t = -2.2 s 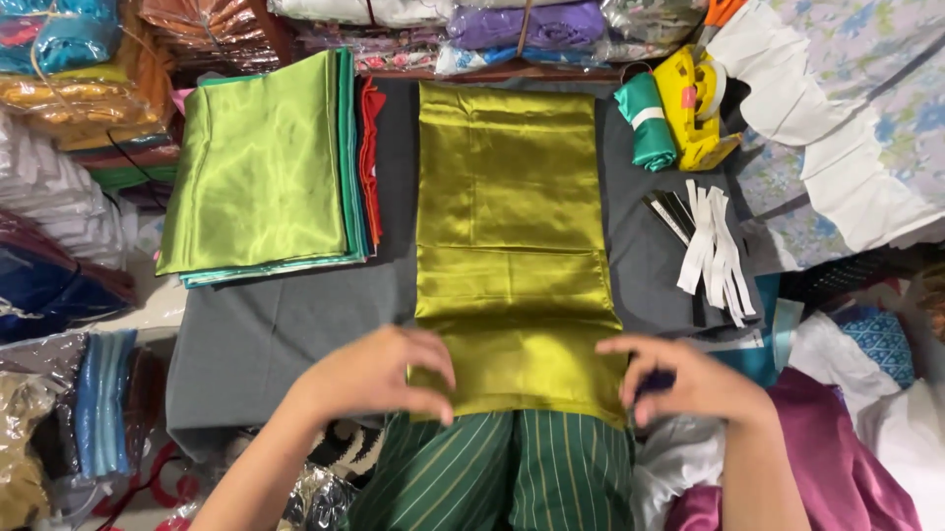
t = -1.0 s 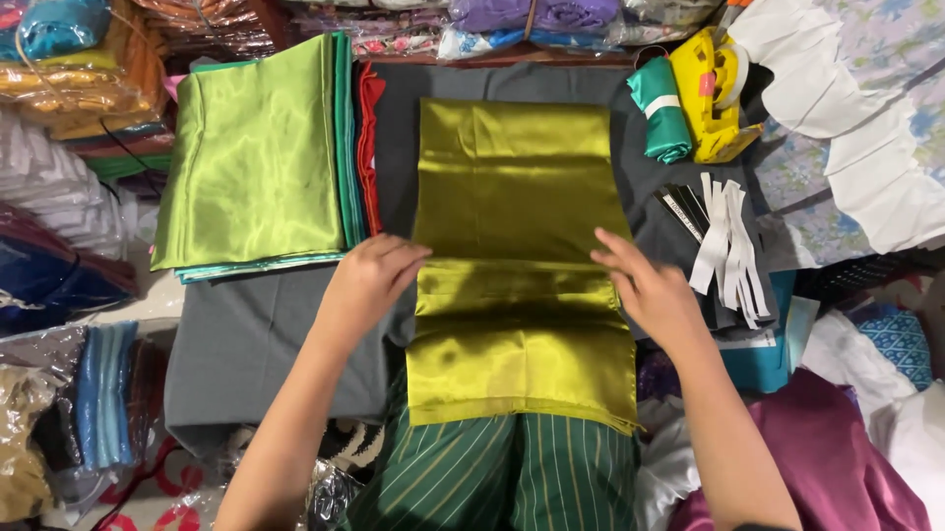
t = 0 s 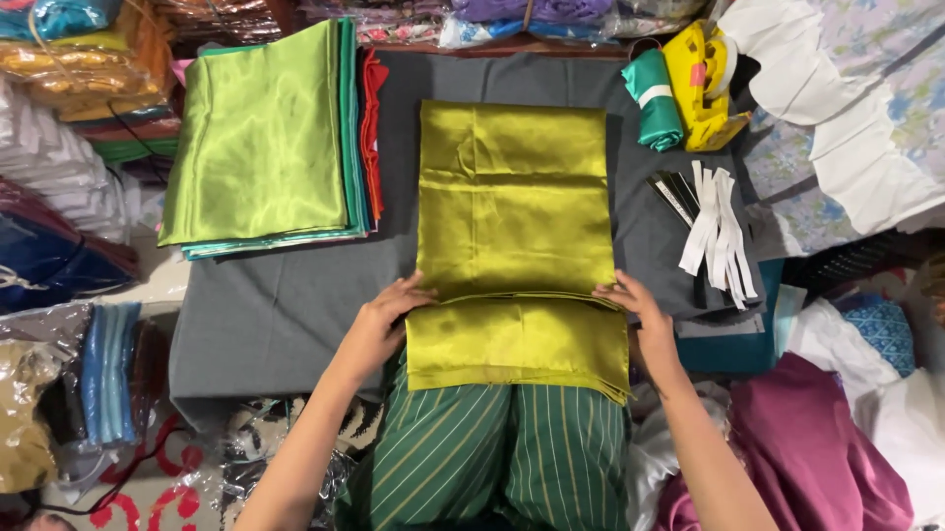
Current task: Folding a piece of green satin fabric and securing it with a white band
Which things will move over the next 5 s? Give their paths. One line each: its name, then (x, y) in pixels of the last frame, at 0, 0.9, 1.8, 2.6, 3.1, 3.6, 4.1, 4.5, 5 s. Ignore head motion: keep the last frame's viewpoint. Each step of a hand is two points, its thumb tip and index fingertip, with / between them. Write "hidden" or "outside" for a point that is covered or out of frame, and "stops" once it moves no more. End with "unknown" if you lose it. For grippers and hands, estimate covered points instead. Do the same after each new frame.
olive green satin fabric: (515, 246) (518, 193) (518, 195) (514, 199) (516, 205) (520, 216) (516, 217) stops
left hand: (414, 321)/(435, 296) (431, 243)/(421, 227) (501, 246)/(501, 206) (430, 317)/(446, 242) (425, 288)/(441, 267) (428, 274)/(427, 268) (413, 162)/(419, 169) (437, 181)/(423, 168) (442, 189)/(425, 168)
right hand: (609, 322)/(612, 273) (606, 246)/(636, 215) (537, 241)/(537, 205) (625, 276)/(588, 240) (608, 317)/(588, 268) (630, 304)/(632, 246) (619, 176)/(647, 152) (598, 181)/(630, 158) (587, 195)/(598, 155)

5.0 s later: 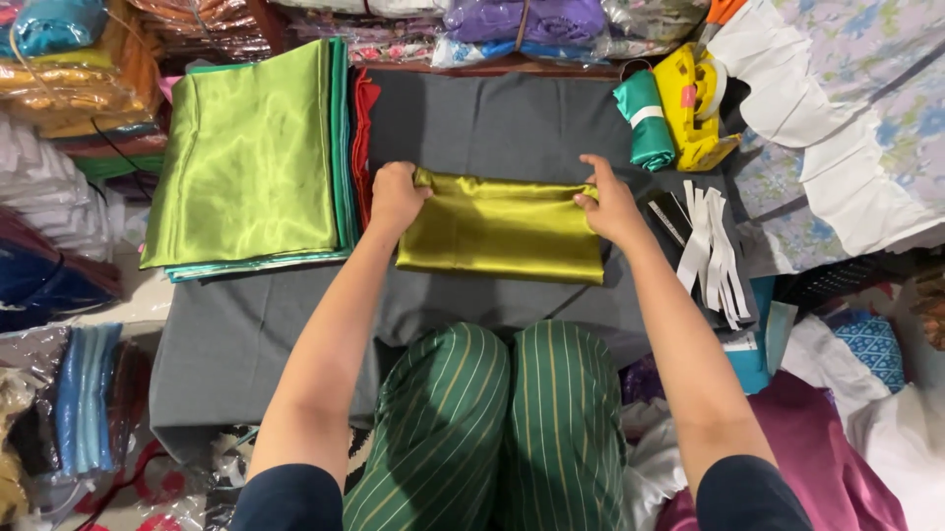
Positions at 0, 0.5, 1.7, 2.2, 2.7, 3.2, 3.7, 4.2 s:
olive green satin fabric: (502, 227) (505, 188) (502, 230) (502, 228) (516, 228) stops
teal fabric roll with white band: (645, 118) (645, 118) (645, 118) (645, 118) (645, 98) (609, 206) (604, 226) (651, 171)
left hand: (429, 191)/(411, 170) (409, 234)/(421, 228) (488, 225)/(457, 182) (475, 215)/(421, 178) stops
right hand: (576, 198)/(586, 158) (604, 220)/(605, 198) (507, 214)/(545, 175) (526, 210)/(565, 173) (641, 146)/(673, 108) (603, 243)/(677, 190) (591, 259)/(631, 225) (646, 196)/(675, 177)

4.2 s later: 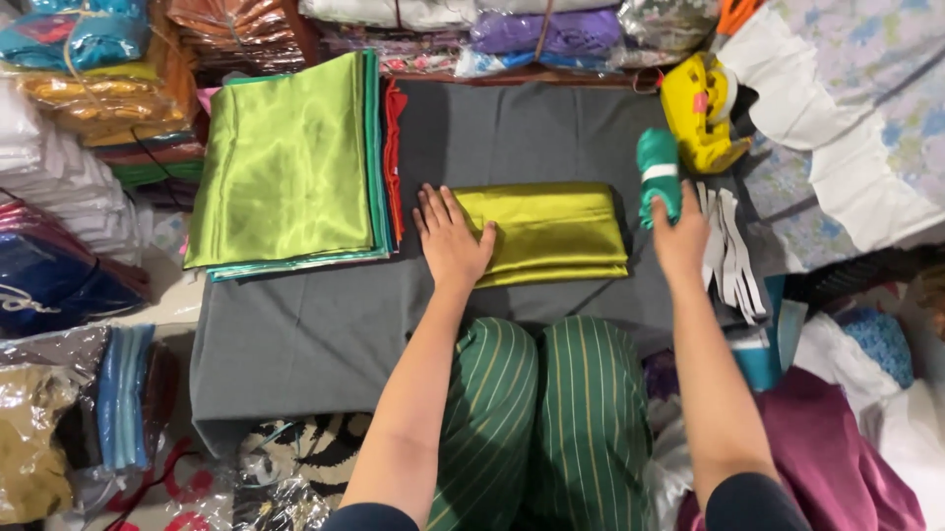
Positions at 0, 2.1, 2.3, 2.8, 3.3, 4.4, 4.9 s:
olive green satin fabric: (533, 235) (535, 226) (538, 233) (546, 236) (533, 246) (526, 181) (524, 195)
teal fabric roll with white band: (659, 176) (656, 119) stops
right hand: (654, 200)/(681, 182) (458, 266)/(432, 222) (457, 278)/(454, 238) (523, 293)/(518, 245) (609, 231)/(625, 208) (538, 290)/(513, 252) (550, 283)/(517, 262)

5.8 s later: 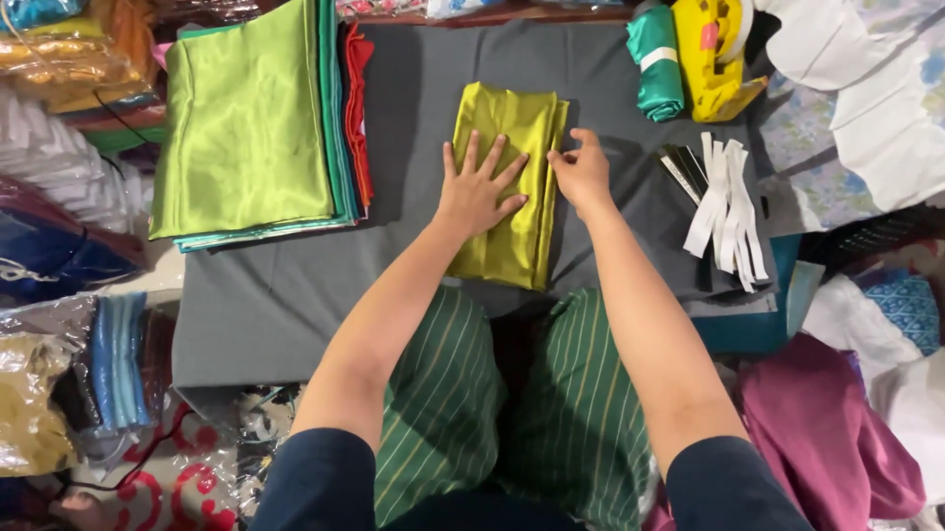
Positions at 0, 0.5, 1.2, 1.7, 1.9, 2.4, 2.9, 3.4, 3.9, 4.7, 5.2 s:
olive green satin fabric: (511, 186) (512, 177) (521, 177) (516, 174) (517, 179) (511, 183) (511, 183) (511, 183) (517, 173) (520, 166) (521, 156)
left hand: (524, 197)/(525, 156) (527, 196)/(524, 148) (510, 211)/(503, 166) (529, 270)/(521, 220) (511, 283)/(511, 225) (435, 283)/(418, 233) (499, 223)/(494, 177) (484, 258)/(489, 223) (478, 271)/(485, 249) (482, 267)/(478, 245) (484, 222)/(483, 221)
right hand: (554, 155)/(574, 136) (544, 153)/(547, 113) (546, 195)/(541, 157) (556, 206)/(550, 175) (560, 221)/(558, 189) (614, 280)/(612, 248) (536, 228)/(529, 184) (554, 233)/(537, 201) (587, 262)/(552, 230) (575, 248)/(563, 242) (571, 222)/(568, 214)

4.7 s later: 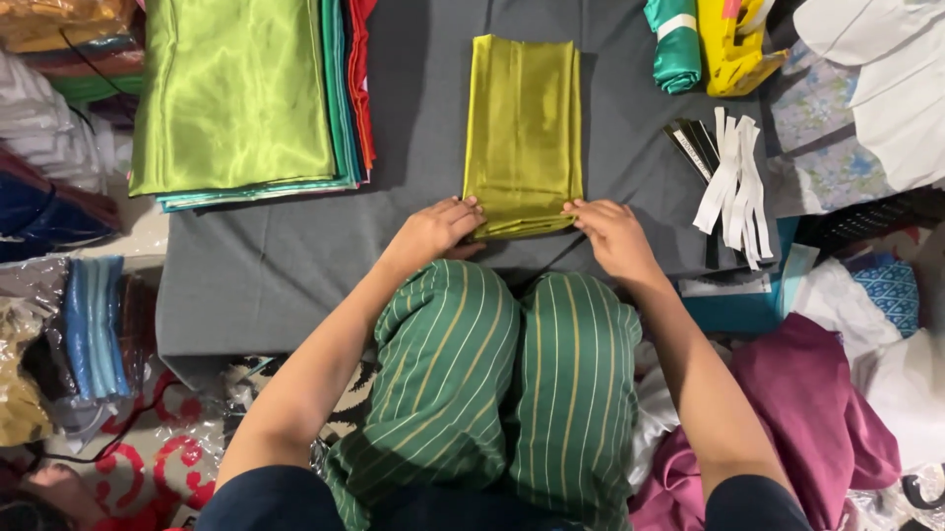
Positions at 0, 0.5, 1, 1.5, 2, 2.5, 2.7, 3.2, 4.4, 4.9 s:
olive green satin fabric: (524, 137) (525, 128) (523, 127) (525, 128) (527, 129) (529, 130) (528, 130) (530, 131) (525, 120) (524, 113)
left hand: (484, 240)/(480, 217) (487, 194)/(485, 194) (477, 184)/(472, 180) (486, 182)/(485, 187) (496, 219)/(501, 198) (501, 224)/(501, 198) (500, 222)/(498, 195) (499, 219)/(496, 195) (488, 182)/(481, 178) (485, 160)/(469, 156)
right hand: (576, 223)/(565, 218) (574, 197)/(571, 189) (576, 195)/(599, 165) (572, 199)/(607, 156) (572, 197)/(604, 137) (572, 196)/(571, 140) (573, 194)/(574, 143) (568, 196)/(556, 155) (580, 190)/(582, 148) (575, 170)/(599, 131)

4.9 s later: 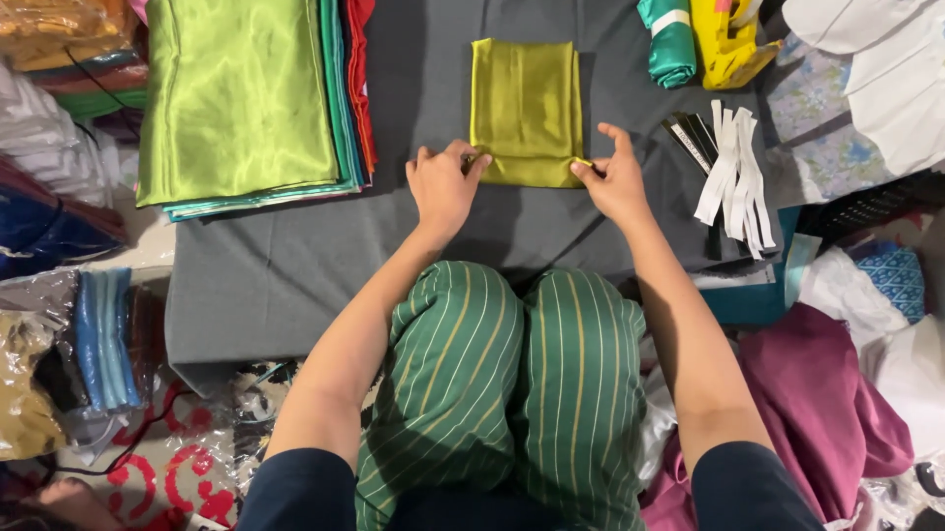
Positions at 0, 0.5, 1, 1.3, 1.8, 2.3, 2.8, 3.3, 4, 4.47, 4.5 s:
left hand: (488, 161)/(472, 158) (489, 160)/(471, 156) (489, 163)/(473, 159) (490, 167)/(471, 158) (493, 163)/(504, 155) (489, 161)/(494, 159) (489, 163)/(495, 167) (492, 181)/(499, 168) (493, 189)/(498, 164) (488, 179)/(497, 164) (488, 178)/(496, 164)
right hand: (578, 169)/(602, 129) (575, 169)/(607, 141) (569, 177)/(615, 132) (576, 181)/(602, 110) (576, 181)/(552, 125) (581, 173)/(585, 131) (584, 177)/(584, 129) (587, 178)/(572, 130) (590, 181)/(581, 130) (575, 203)/(563, 149) (574, 204)/(564, 149)

